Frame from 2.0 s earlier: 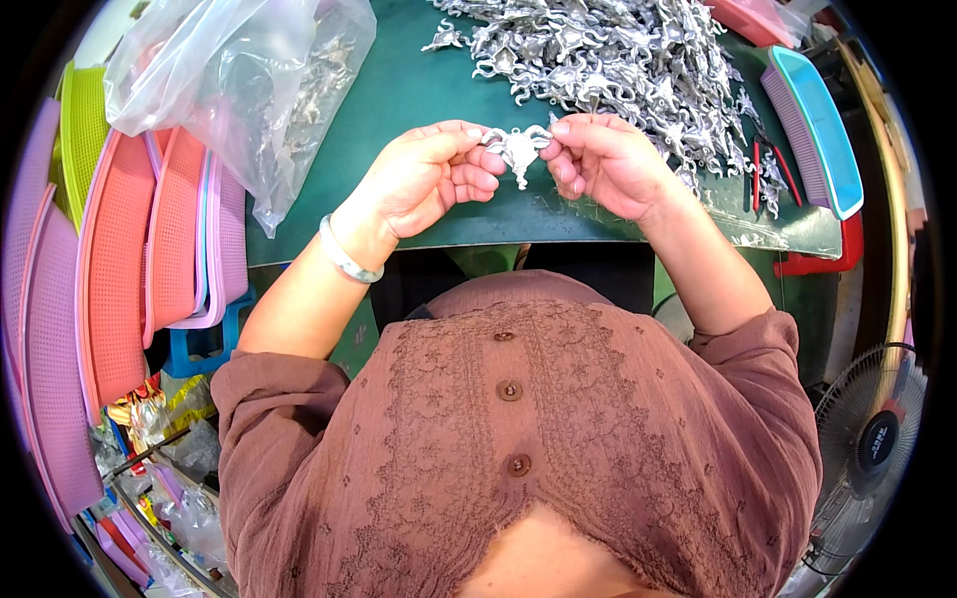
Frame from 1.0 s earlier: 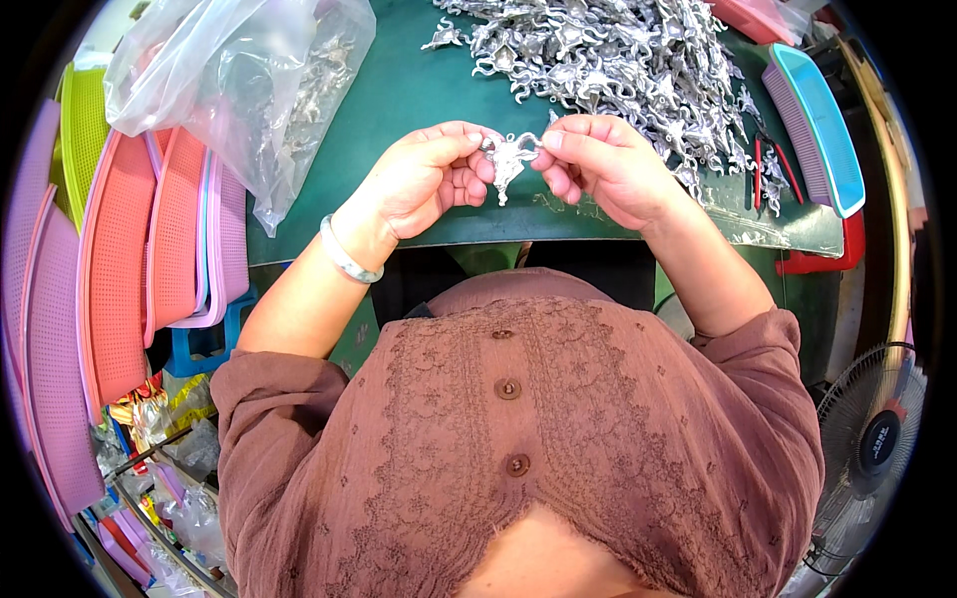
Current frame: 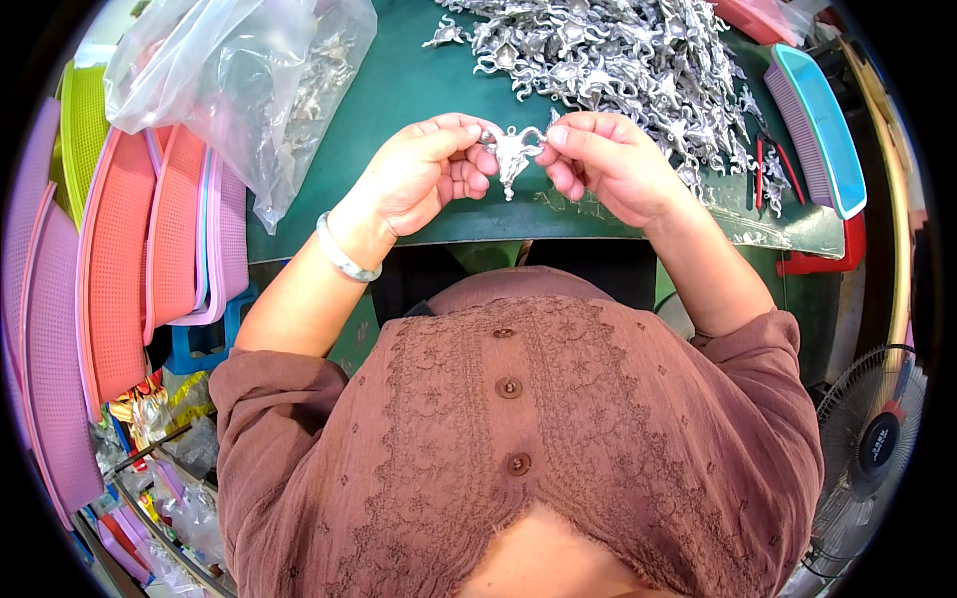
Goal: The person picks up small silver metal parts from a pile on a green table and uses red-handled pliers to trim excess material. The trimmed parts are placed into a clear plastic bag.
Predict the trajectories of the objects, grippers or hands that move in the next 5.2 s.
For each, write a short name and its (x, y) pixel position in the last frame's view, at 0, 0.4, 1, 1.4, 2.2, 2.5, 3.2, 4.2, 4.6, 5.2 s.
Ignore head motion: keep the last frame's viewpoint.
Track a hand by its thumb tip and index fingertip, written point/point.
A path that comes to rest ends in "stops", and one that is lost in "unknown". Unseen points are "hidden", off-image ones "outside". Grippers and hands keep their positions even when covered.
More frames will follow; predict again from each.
silver bull-skull pendant: (510, 155) (516, 151) (521, 149) (521, 150) (521, 122) (517, 125) (513, 133) hidden hidden hidden
left hand: (471, 125)/(494, 135) (470, 122)/(492, 130) (474, 119)/(494, 130) (475, 119)/(495, 130) (502, 156)/(500, 108) (495, 158)/(495, 116) (483, 152)/(492, 128) (172, 20)/(171, 14) (348, 36)/(342, 19) (476, 83)/(484, 78)

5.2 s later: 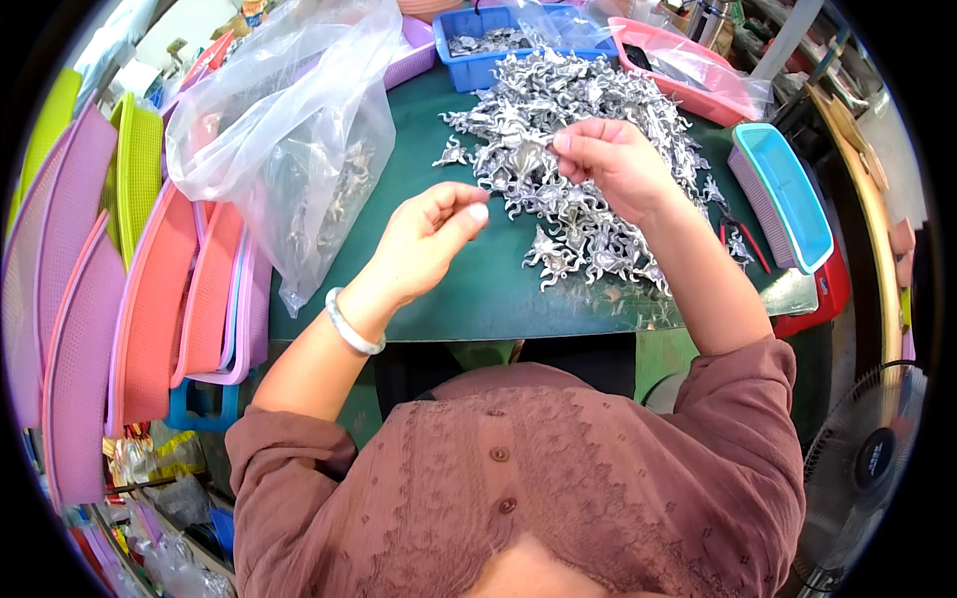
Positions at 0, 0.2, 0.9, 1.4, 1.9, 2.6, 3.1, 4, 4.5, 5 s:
silver bull-skull pendant: (529, 155) (522, 175) (520, 271) (505, 227) (511, 245) (511, 249) stops
left hand: (477, 210)/(483, 203) (469, 184)/(491, 216) (507, 270)/(519, 270) (501, 241)/(510, 241) (481, 235)/(495, 233) (489, 252)/(495, 237) (489, 250)/(496, 238) (481, 248)/(495, 240) stops
right hand: (560, 140)/(555, 149) (561, 182)/(558, 168) (543, 242)/(523, 237) (541, 218)/(524, 215) (546, 230)/(526, 221) (544, 242)/(524, 220) (544, 241)/(525, 219) (546, 239)/(526, 218) (542, 239)/(522, 224) (542, 238)/(524, 228)

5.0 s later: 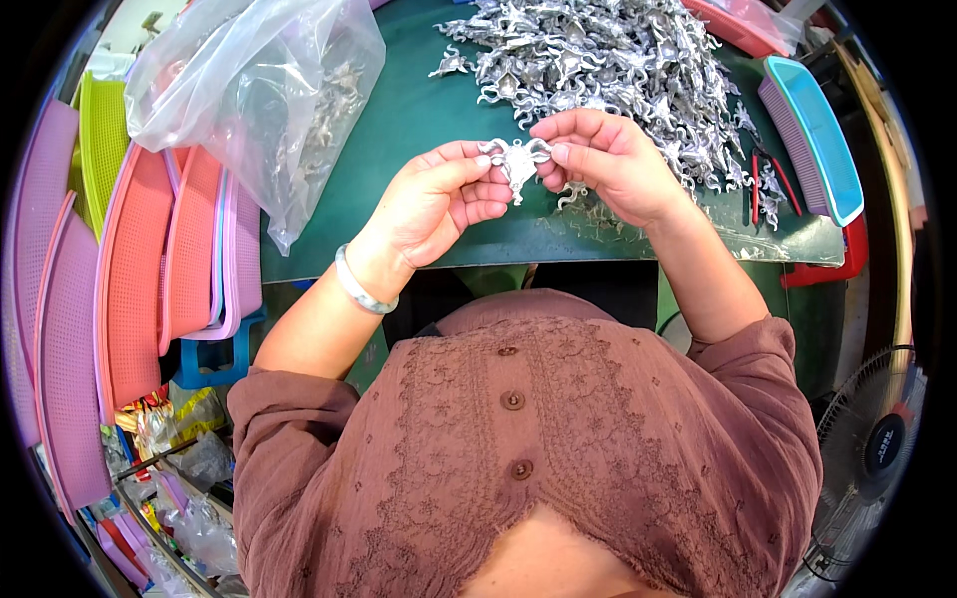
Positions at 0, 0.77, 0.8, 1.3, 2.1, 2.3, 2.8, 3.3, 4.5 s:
silver bull-skull pendant: (517, 164) (522, 166) (521, 166) (513, 154) outside hidden hidden hidden hidden
silver bull-skull pendant: hidden hidden hidden hidden hidden hidden hidden (540, 81) (521, 145)
left hand: (479, 157)/(498, 154) (471, 149)/(500, 151) (470, 148)/(500, 152) (470, 146)/(509, 134) (183, 15)/outside (202, 44)/(212, 20) (416, 118)/(421, 96) (477, 142)/(478, 102) (492, 138)/(501, 129)
right hand: (559, 148)/(537, 137) (560, 149)/(546, 140) (560, 148)/(547, 139) (559, 188)/(548, 173) (591, 147)/(587, 114) (588, 135)/(586, 113) (598, 78)/(588, 66) (565, 82)/(558, 82) (561, 121)/(538, 119)

